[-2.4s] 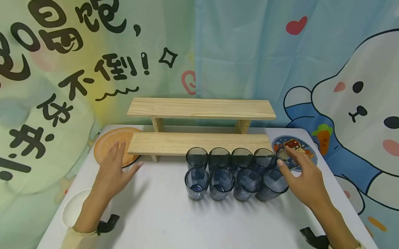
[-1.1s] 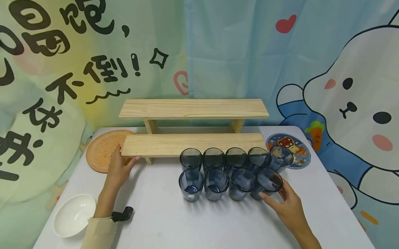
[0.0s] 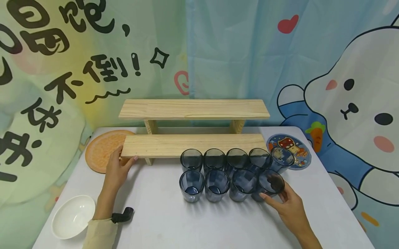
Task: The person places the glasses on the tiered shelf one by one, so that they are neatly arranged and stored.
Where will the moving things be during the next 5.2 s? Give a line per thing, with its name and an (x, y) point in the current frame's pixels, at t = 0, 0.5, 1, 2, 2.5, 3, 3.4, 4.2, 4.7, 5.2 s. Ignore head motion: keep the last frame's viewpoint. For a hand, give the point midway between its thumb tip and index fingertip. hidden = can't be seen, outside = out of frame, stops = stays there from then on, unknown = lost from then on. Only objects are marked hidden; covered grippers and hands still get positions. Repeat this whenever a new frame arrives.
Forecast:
blue drinking glass: (268, 186) (279, 179) (285, 141) (262, 93) stops
right hand: (269, 181) (280, 173) (287, 138) (262, 93) (262, 92) (267, 87) (289, 101) (260, 176) (247, 178) (244, 179)

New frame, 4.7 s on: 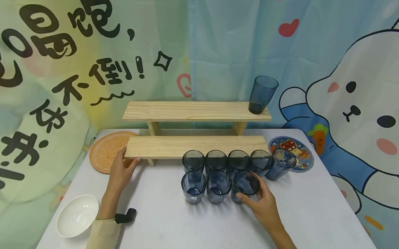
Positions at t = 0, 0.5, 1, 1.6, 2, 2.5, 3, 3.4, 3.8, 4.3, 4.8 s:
blue drinking glass: (245, 187) (245, 187) (247, 188) (261, 169) (258, 133) (244, 104) (234, 96) stops
right hand: (248, 179) (246, 180) (247, 181) (260, 164) (258, 129) (244, 99) (236, 90) (235, 89) (235, 90) (237, 90) (244, 101)

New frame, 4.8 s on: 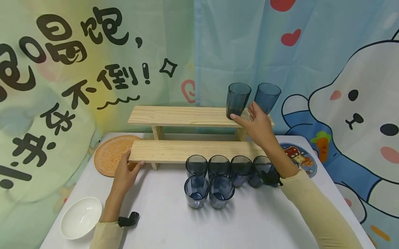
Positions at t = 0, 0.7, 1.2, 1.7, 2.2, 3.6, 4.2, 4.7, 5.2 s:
blue drinking glass: (221, 192) (221, 192) (221, 192) (221, 192) (221, 192) (235, 167) (224, 118) (212, 103) (207, 100)
right hand: (247, 107) (241, 169) (228, 184) (224, 187) (223, 187) (236, 161) (226, 115) (215, 102) (210, 100)

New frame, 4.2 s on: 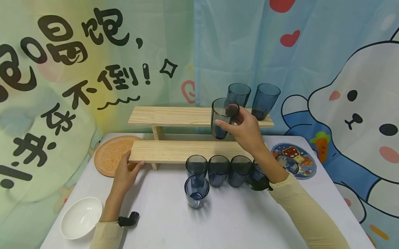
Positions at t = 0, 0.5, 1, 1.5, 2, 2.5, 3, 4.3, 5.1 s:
blue drinking glass: (224, 118) (212, 103) (207, 100) stops
right hand: (226, 115) (215, 102) (210, 100) (209, 99) (216, 100) (223, 132) (208, 178) (198, 188) (198, 189)

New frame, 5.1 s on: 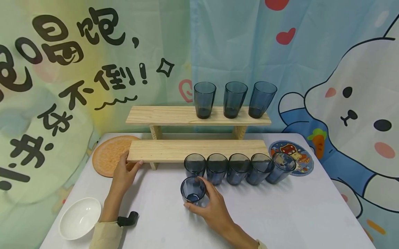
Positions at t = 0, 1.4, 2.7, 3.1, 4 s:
blue drinking glass: (193, 192) (182, 126) (175, 100) stops
right hand: (197, 187) (187, 118) (180, 90) (182, 99) (282, 142)

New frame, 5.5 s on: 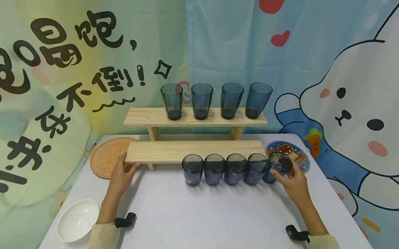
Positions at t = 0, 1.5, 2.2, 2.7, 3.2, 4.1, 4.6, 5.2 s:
blue drinking glass: (277, 168) (270, 134) (197, 133) (155, 118) (142, 105) stops
right hand: (279, 162) (274, 128) (201, 124) (161, 109) (148, 95) (146, 91) (147, 94) (169, 124)

